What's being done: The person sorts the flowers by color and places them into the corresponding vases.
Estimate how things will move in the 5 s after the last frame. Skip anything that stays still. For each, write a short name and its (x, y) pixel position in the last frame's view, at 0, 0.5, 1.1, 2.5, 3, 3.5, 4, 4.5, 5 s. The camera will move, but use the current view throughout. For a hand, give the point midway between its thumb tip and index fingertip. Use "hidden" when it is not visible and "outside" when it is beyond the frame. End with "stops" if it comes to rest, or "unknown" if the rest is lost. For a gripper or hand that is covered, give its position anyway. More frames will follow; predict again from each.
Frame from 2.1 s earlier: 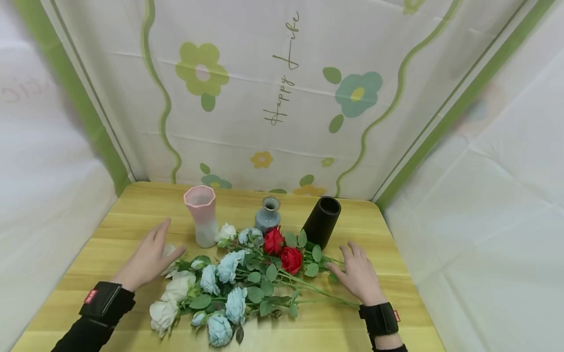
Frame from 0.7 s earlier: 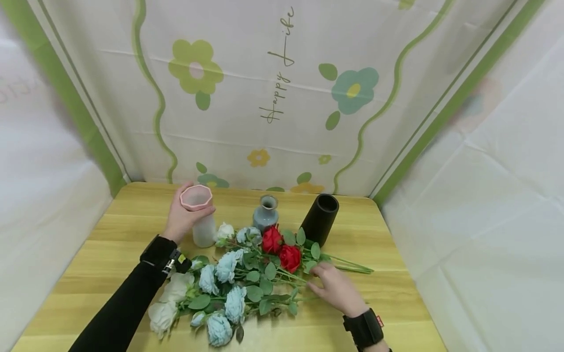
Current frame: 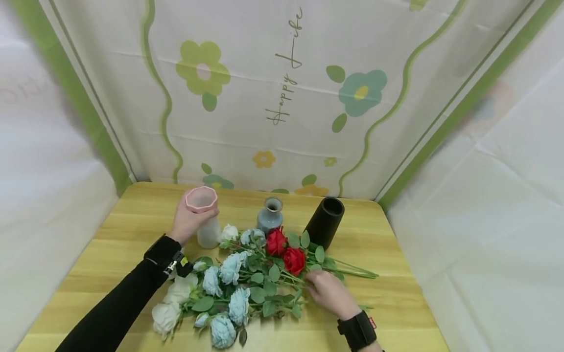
light blue rose stem: (253, 262) (253, 262) (277, 244) (352, 183) (367, 193) (370, 190) (359, 187) (349, 184) (324, 171)
right hand: (305, 288) (308, 285) (321, 270) (329, 244) (318, 236) (311, 226) unknown

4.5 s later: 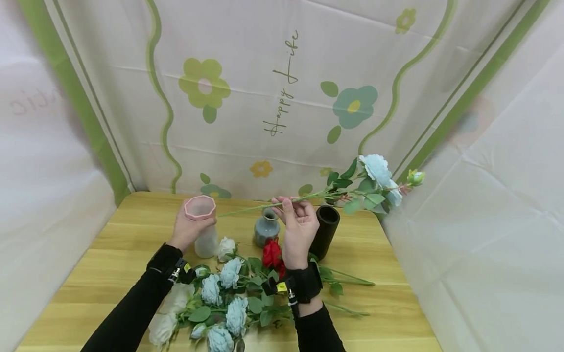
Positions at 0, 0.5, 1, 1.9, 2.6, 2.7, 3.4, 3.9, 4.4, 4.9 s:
light blue rose stem: (344, 192) (319, 178) (292, 168) (207, 157) (198, 164) stops
right hand: (287, 205) (262, 193) (239, 193) (203, 199) (217, 207) (219, 210) (241, 235) (254, 258) (272, 275) (293, 299)

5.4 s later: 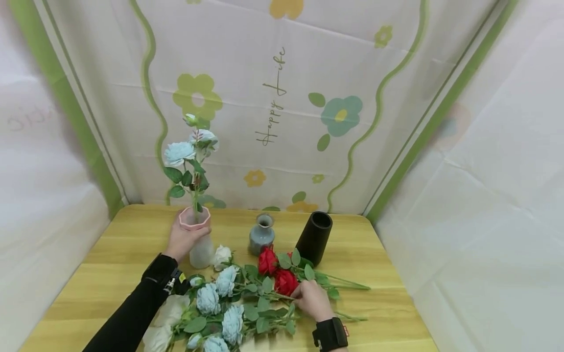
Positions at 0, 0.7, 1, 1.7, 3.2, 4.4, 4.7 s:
light blue rose stem: (245, 288) (244, 279) (244, 277) (243, 281) (273, 222) (323, 172) (327, 173)
right hand: (291, 306) (288, 296) (288, 292) (292, 289) (307, 252) (302, 232) unknown

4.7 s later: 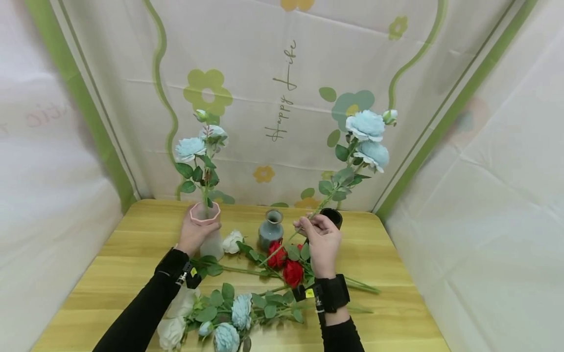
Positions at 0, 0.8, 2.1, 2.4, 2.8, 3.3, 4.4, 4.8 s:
light blue rose stem: (339, 169) (349, 172) (326, 172) (307, 164) (292, 162) hidden (229, 170) (229, 170)

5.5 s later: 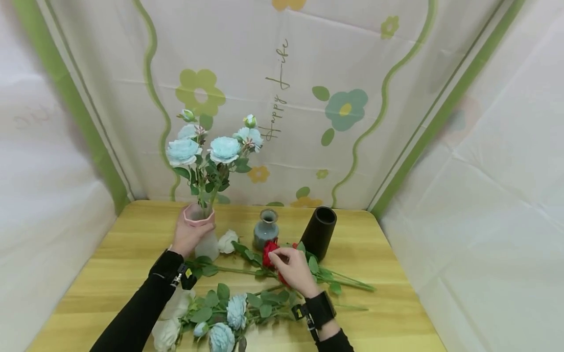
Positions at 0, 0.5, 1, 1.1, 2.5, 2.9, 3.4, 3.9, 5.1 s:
light blue rose stem: (251, 311) (251, 311) (251, 311) (250, 311) (258, 298) (260, 285) (276, 254) (284, 242) hidden
right hand: (268, 259) (295, 294) (302, 316) (301, 315) (302, 293) (306, 282) (310, 268) (314, 256) unknown

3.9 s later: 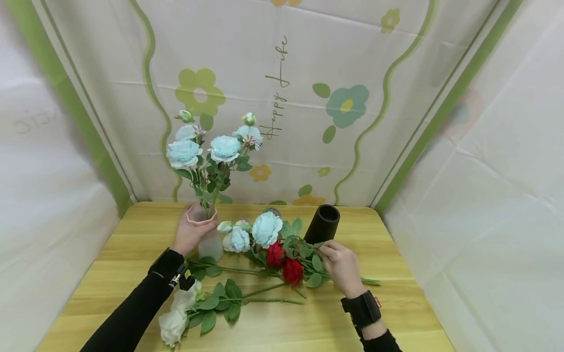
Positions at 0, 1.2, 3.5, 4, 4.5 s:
light blue rose stem: (286, 241) hidden (335, 190) (275, 177) (226, 167)

